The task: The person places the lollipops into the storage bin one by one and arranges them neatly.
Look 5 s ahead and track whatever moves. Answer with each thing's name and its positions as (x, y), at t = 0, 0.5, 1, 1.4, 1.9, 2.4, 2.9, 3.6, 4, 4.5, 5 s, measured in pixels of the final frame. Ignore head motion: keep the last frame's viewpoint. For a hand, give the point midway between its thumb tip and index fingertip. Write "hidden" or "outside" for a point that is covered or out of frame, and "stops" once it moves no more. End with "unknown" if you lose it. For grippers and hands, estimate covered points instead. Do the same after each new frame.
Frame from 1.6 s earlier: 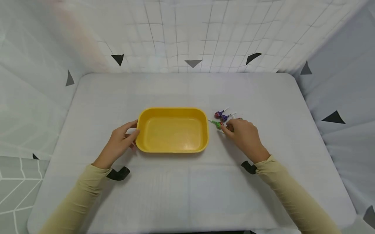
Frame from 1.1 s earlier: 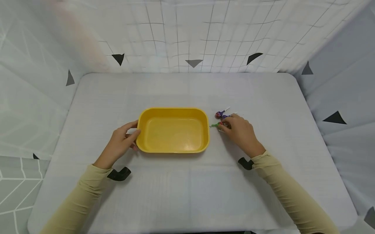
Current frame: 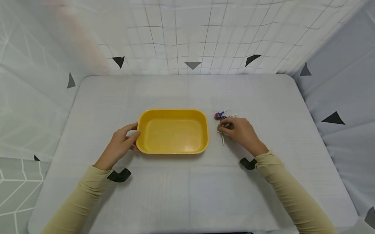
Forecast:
green and red wrapped lollipop: (220, 129) (219, 126) (217, 124) (210, 120) (200, 119) (189, 119) (177, 117) (164, 119) (157, 122) (150, 124) (148, 127)
right hand: (223, 128) (222, 126) (219, 121) (213, 118) (202, 117) (192, 116) (179, 114) (166, 116) (159, 119) (153, 120) (150, 124)

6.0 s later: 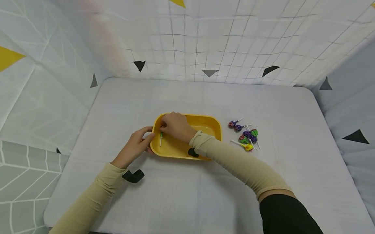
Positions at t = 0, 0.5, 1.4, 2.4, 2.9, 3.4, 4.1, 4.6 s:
right hand: (164, 129) (164, 130) (164, 129) (166, 128) (168, 127) (174, 125) (187, 121) (199, 119)

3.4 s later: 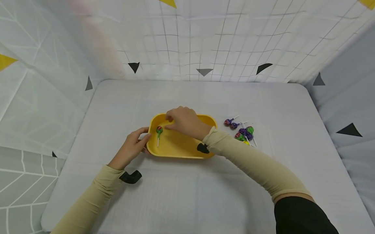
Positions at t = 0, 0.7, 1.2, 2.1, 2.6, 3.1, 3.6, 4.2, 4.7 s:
right hand: (169, 124) (182, 121) (194, 118) (217, 116) (229, 117) (242, 119) (251, 122) (255, 128) (253, 130)

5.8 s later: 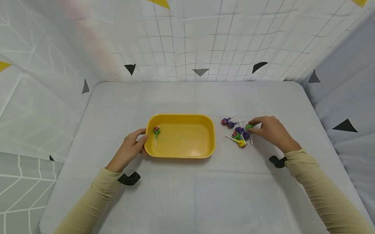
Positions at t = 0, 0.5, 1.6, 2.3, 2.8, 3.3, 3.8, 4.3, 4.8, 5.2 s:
green wrapped lollipop: (250, 129) (250, 127) (241, 125) (232, 123) (224, 123) (215, 123) (207, 123) (199, 123) (192, 123) (185, 123)
right hand: (252, 128) (252, 127) (244, 124) (235, 123) (226, 122) (217, 123) (209, 123) (201, 123) (194, 122) (187, 122)

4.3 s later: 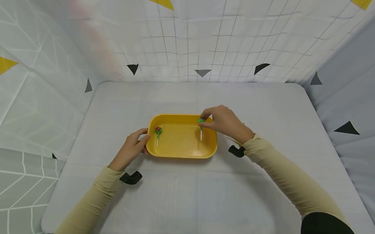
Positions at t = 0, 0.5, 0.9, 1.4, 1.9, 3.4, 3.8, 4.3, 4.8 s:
green wrapped lollipop: (202, 124) (194, 124) (187, 123) (179, 124) (170, 127) (165, 132) stops
right hand: (203, 123) (196, 122) (189, 122) (181, 123) (173, 127) (167, 131) stops

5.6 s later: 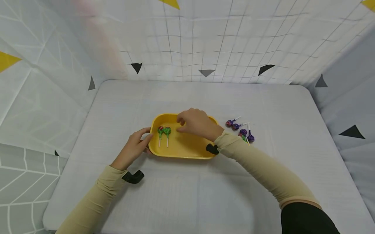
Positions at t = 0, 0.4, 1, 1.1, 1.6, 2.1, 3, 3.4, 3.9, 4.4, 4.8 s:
green and red wrapped lollipop: (243, 137) (243, 137) (243, 137) (243, 137) (243, 137) (243, 137) (242, 138) (242, 137) (239, 132) (237, 129) (236, 130)
right hand: (181, 127) (189, 124) (203, 121) (207, 120) (223, 122) (233, 130) (245, 138) (244, 140) (243, 134) (241, 130) (240, 129)

